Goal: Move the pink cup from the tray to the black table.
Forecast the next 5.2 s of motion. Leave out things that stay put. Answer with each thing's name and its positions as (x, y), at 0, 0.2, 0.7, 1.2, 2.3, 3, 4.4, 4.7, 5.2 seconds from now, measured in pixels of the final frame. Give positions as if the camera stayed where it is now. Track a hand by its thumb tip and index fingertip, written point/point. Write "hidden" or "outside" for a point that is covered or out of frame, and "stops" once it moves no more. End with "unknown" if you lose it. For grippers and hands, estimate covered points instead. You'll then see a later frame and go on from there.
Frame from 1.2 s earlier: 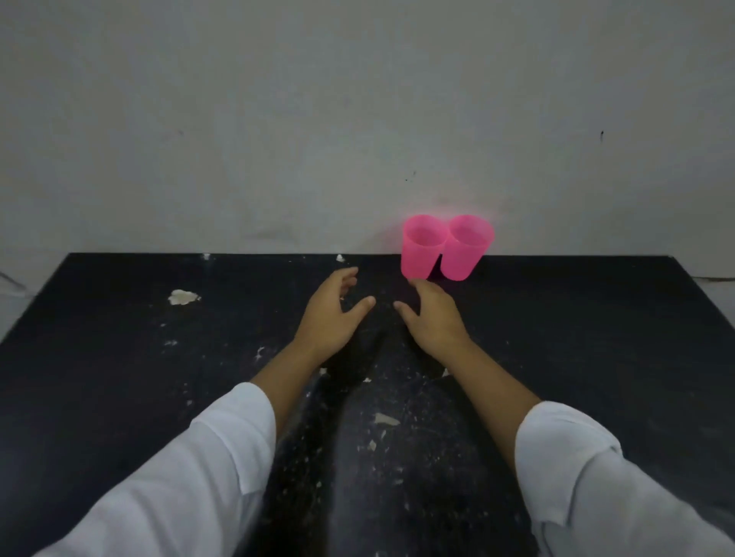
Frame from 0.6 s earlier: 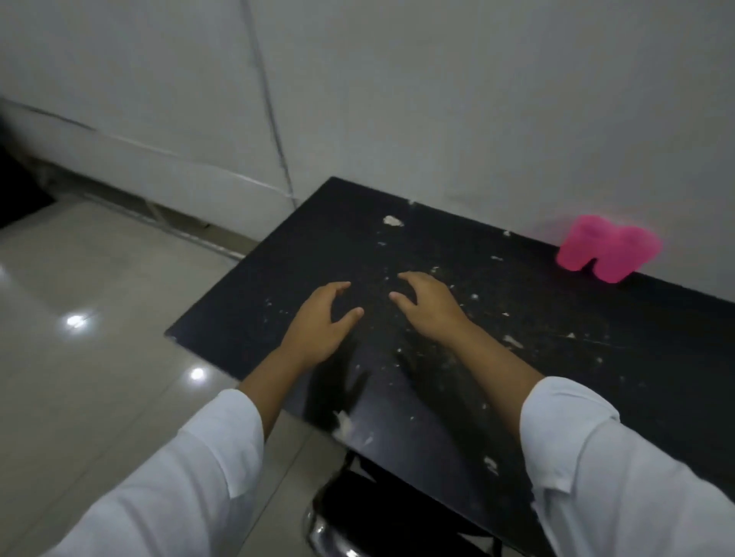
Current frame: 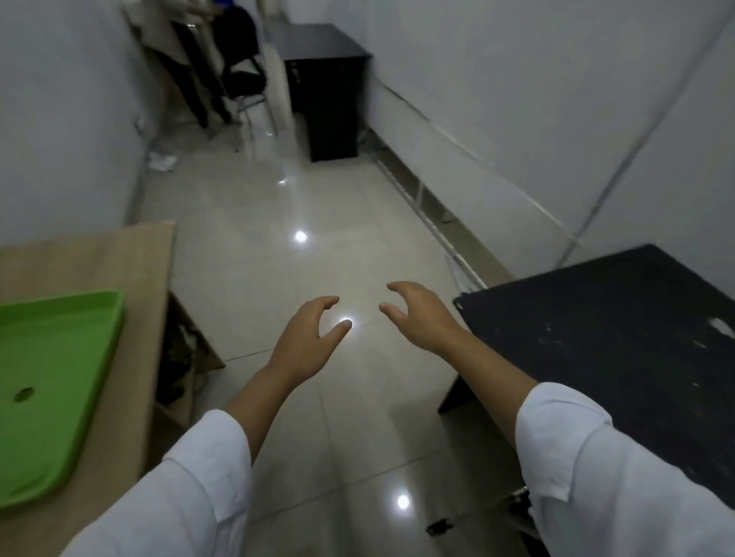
pink plastic cup: hidden outside outside outside outside (180, 306) outside outside outside
left hand: (348, 319)/(338, 294) (242, 309)/(233, 287) (68, 347)/(57, 336) outside outside (157, 316)/(179, 320) outside outside outside
right hand: (381, 304)/(390, 283) (271, 289)/(281, 268) (79, 307)/(91, 285) outside outside (149, 327)/(185, 275) outside outside outside

